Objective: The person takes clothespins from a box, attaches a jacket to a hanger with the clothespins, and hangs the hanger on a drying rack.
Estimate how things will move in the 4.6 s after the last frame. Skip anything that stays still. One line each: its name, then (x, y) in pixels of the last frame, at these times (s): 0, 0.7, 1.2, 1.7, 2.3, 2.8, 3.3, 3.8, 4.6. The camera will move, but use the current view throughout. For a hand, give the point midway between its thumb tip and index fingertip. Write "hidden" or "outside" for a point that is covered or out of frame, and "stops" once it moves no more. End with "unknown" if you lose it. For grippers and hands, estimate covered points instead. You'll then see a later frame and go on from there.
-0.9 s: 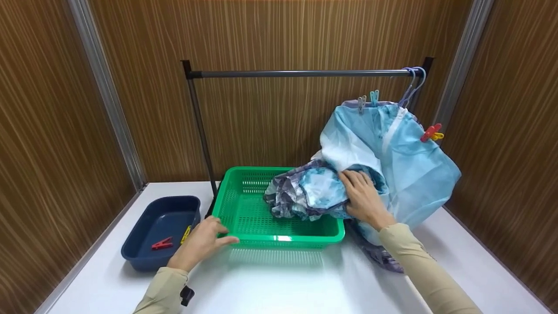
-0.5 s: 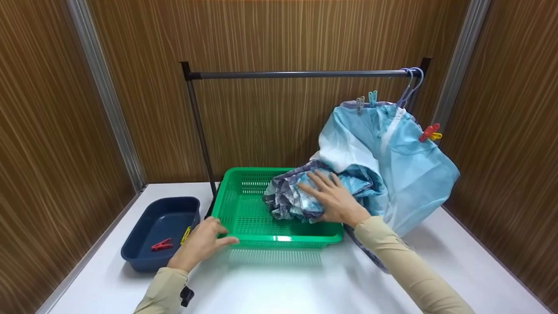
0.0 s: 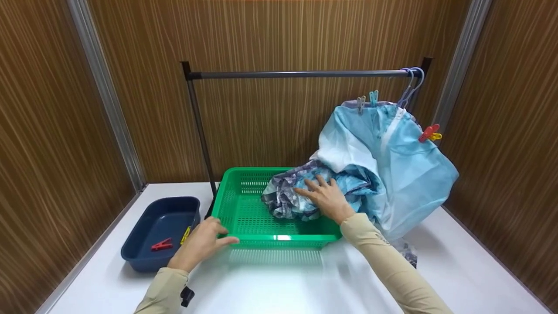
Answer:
green plastic basket: (276, 208) (276, 206) (273, 206) (266, 205) stops
purple-grey patterned garment: (288, 193) (296, 187) (301, 179) (308, 172) (312, 176) (303, 180) (303, 180) (326, 180) (322, 189)
right hand: (311, 192) (336, 184) (350, 176) (356, 188) (341, 183) (316, 173) (315, 180) (338, 178) (327, 181)

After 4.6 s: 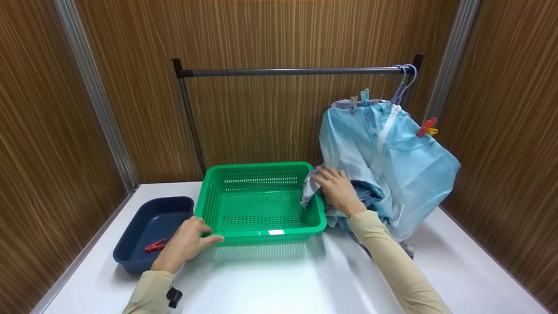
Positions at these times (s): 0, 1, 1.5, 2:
purple-grey patterned garment: (317, 187) (331, 191) (332, 194) (332, 196)
right hand: (322, 179) (340, 188) (332, 191) (336, 191)

